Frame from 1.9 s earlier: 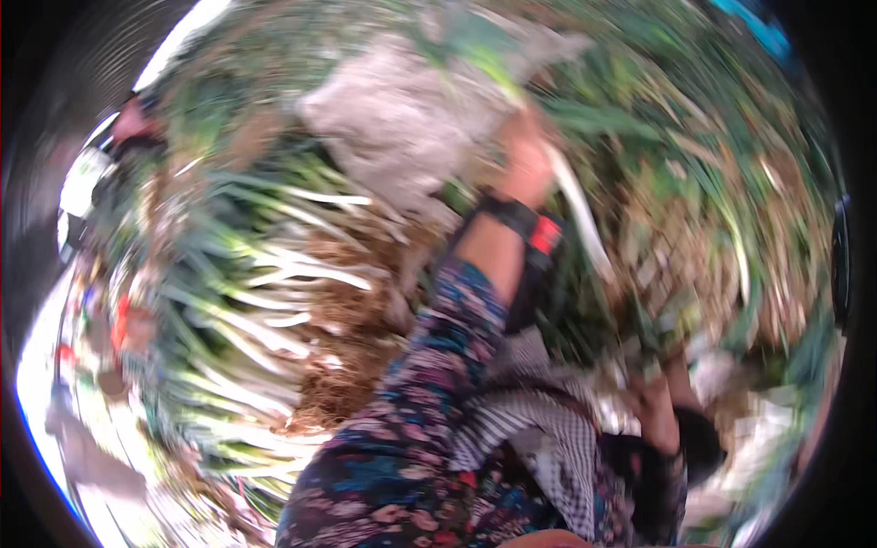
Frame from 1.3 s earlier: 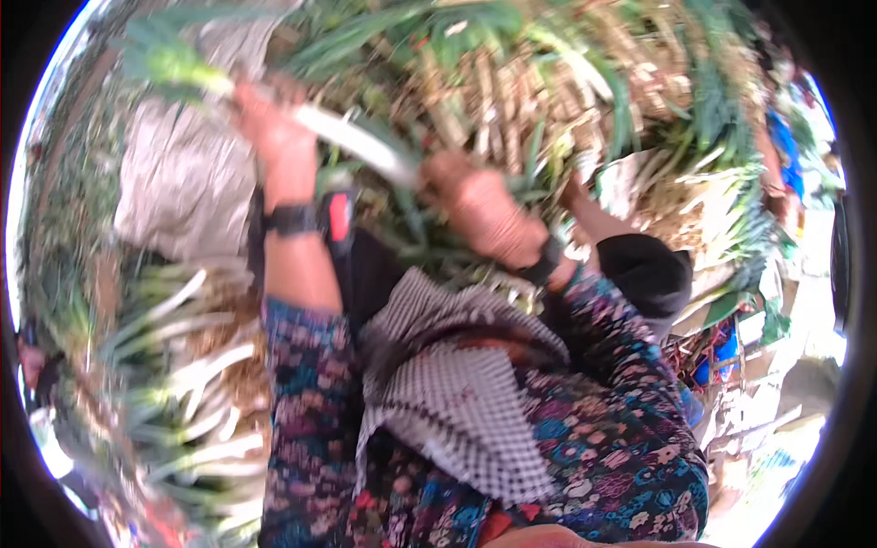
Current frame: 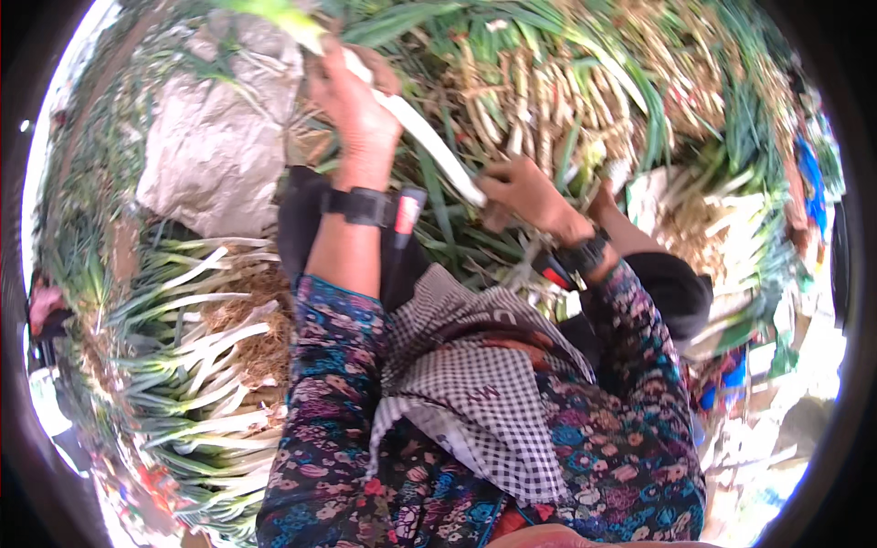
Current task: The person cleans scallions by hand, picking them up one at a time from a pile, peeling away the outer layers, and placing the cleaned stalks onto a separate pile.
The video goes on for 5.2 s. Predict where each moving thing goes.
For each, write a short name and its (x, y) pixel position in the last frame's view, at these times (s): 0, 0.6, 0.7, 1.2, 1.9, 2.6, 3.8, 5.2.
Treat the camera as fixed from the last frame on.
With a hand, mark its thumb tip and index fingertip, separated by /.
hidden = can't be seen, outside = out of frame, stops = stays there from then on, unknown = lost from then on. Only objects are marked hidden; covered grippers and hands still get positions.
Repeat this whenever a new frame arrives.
scallion with a slim white stalk: (354, 66) (388, 59) (401, 61) (386, 106) (394, 97) (391, 91) (420, 94) hidden
left hand: (330, 40)/(348, 28) (370, 36)/(389, 19) (372, 31)/(403, 30) (344, 28)/outside (344, 28)/(376, 18) (351, 23)/(404, 20) (447, 86)/(437, 82) (469, 112)/(473, 115)
right hand: (481, 182)/(482, 198) (486, 207)/(477, 218) (484, 206)/(477, 216) (468, 208)/(457, 219) (472, 204)/(459, 210) (483, 218)/(465, 224) (494, 249)/(487, 220) (513, 138)/(519, 150)

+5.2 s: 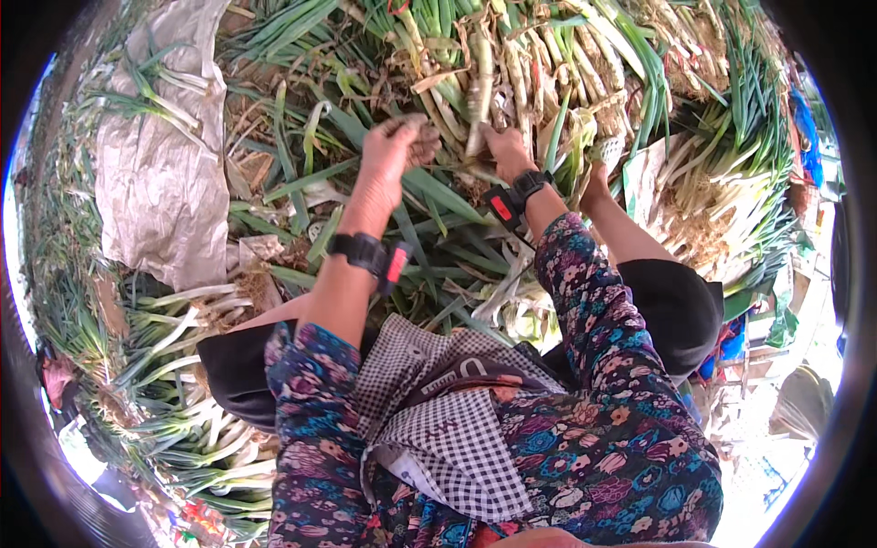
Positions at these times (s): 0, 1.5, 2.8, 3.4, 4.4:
scallion with a long curved white stalk: (482, 66) (652, 214) (531, 96) (522, 101) (500, 124)
left hand: (415, 119)/(422, 118) (644, 241)/(646, 185) (546, 96)/(509, 41) (503, 92)/(470, 64) (513, 131)/(492, 85)
right hand: (478, 125)/(488, 136) (581, 396)/(568, 378) (507, 281)/(523, 274) (528, 294)/(523, 284) (495, 298)/(490, 289)

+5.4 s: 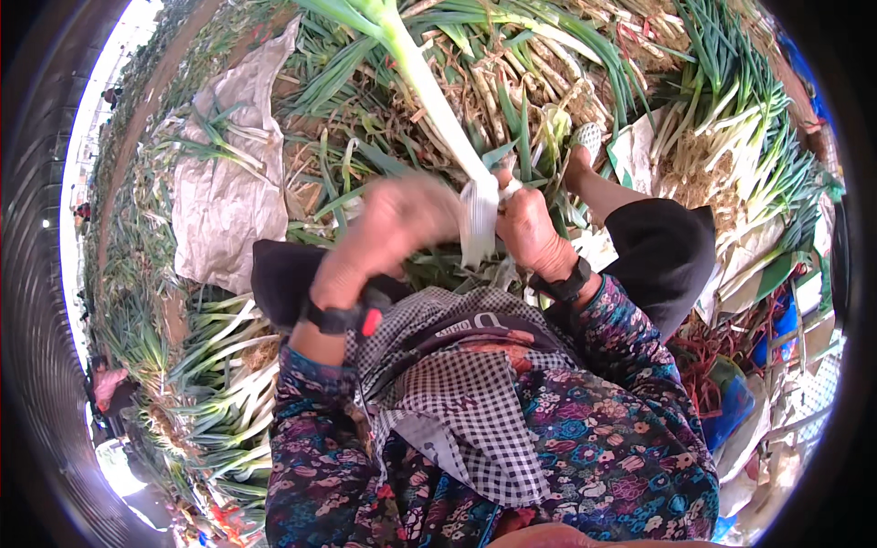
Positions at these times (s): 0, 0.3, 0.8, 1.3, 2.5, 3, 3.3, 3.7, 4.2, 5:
scallion with a long curved white stalk: (415, 71) (328, 112) (264, 151) (281, 157) (310, 149) (302, 185) (256, 214) (198, 142) (236, 137) (236, 137)
left hand: (444, 233)/(453, 224) (289, 87)/(321, 78) (200, 131)/(233, 109) (197, 147)/(240, 133) (237, 119)/(294, 107) (256, 156)/(288, 150) (219, 195)/(227, 194) (181, 153)/(182, 148) (391, 125)/(400, 126) (451, 159)/(453, 165)
right hand: (479, 209)/(484, 191) (432, 187)/(421, 154) (519, 255)/(509, 240) (379, 221)/(380, 211) (428, 219)/(432, 205) (534, 254)/(538, 250) (526, 263)/(532, 258) (507, 239)/(513, 237) (521, 153)/(532, 152) (483, 245)/(477, 251)

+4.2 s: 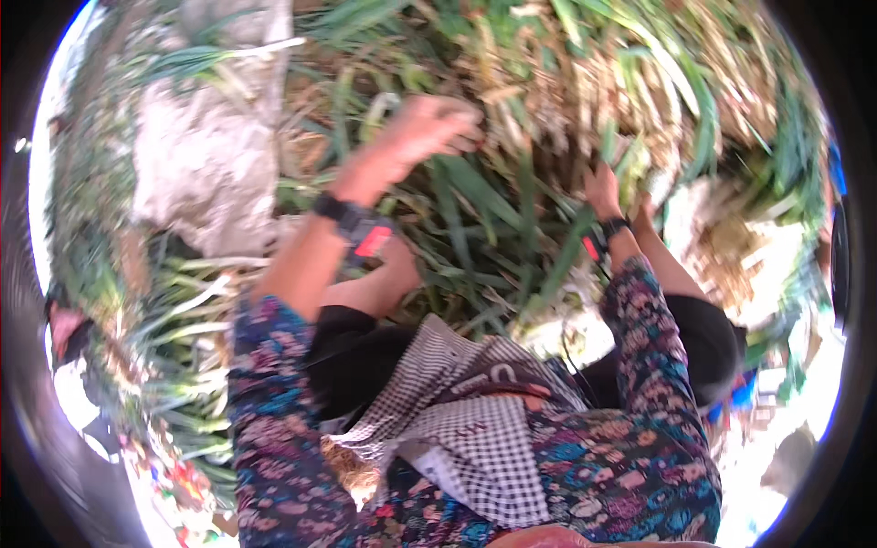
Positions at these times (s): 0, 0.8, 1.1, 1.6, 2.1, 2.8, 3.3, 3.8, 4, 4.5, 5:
thick scallion with dry brown outer skin: hidden (564, 126) (655, 208) (636, 192) (669, 150) (626, 157) (599, 187) (611, 172) (581, 135) (565, 149) (604, 148)
left hand: (468, 115)/(470, 113) (517, 171)/(511, 171) (605, 181)/(608, 165) (619, 167)/(616, 126) (666, 109)/(650, 47) (616, 112)/(607, 72) (573, 124)/(576, 98) (599, 383)/(627, 361) (584, 198)/(583, 168) (574, 139)/(557, 108) (569, 372)/(578, 360)
right hand: (578, 169)/(588, 170) (530, 293)/(518, 293) (647, 385)/(619, 390) (590, 392)/(583, 368) (592, 320)/(583, 302) (572, 305)/(564, 295) (581, 321)/(558, 306) (569, 253)/(575, 218) (557, 241)/(566, 217) (546, 277)/(549, 266) (565, 244)/(575, 224)

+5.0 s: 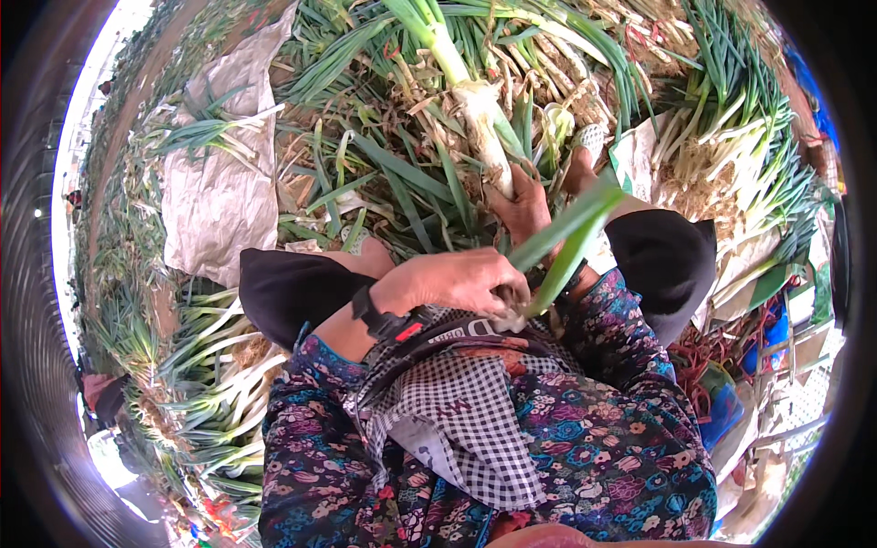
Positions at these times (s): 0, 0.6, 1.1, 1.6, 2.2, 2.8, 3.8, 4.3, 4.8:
thick scallion with dry brown outer skin: (470, 99) (445, 90) (426, 100) (419, 99) (389, 83) (395, 88) (368, 132) (371, 155) (393, 149)
left hand: (507, 286)/(515, 276) (521, 242)/(525, 235) (452, 126)/(454, 116) (358, 106)/(394, 76) (362, 85)/(356, 56) (395, 81)/(370, 76) (290, 78)/(313, 62) (301, 92)/(327, 71) (288, 102)/(324, 72)
right hand: (484, 190)/(491, 173) (491, 195)/(492, 173) (464, 209)/(464, 186) (474, 244)/(465, 240) (470, 261)/(458, 248) (457, 258)/(450, 248) (449, 165)/(452, 149) (379, 140)/(368, 123) (482, 192)/(490, 178)

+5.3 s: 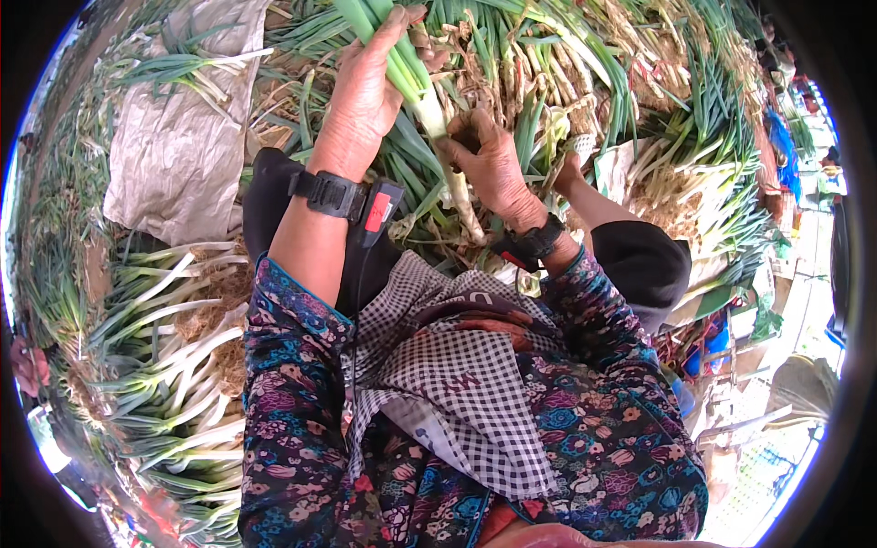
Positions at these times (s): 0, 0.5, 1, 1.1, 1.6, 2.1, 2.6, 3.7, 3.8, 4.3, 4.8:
thick scallion with dry brown outer skin: (429, 112) (441, 115) (438, 122) (437, 121) (447, 122) (462, 129) (437, 108) (352, 94) stops
left hand: (399, 12)/(425, 11) (413, 14)/(420, 20) (395, 15)/(422, 30) (386, 15)/(414, 30) (425, 31)/(434, 39) (466, 81)/(473, 88) (407, 55)/(427, 66) (220, 33)/(294, 26) (213, 36)/(289, 27) (229, 43)/(303, 36) (198, 66)/(270, 48)
right hand: (440, 147)/(455, 133) (447, 137)/(452, 118) (458, 164)/(450, 154) (482, 220)/(470, 212) (487, 217)/(479, 212) (482, 160)/(483, 157) (465, 112)/(465, 118) (470, 209)/(475, 198) (480, 216)/(483, 205) (417, 132)/(425, 117) (434, 194)/(426, 176)

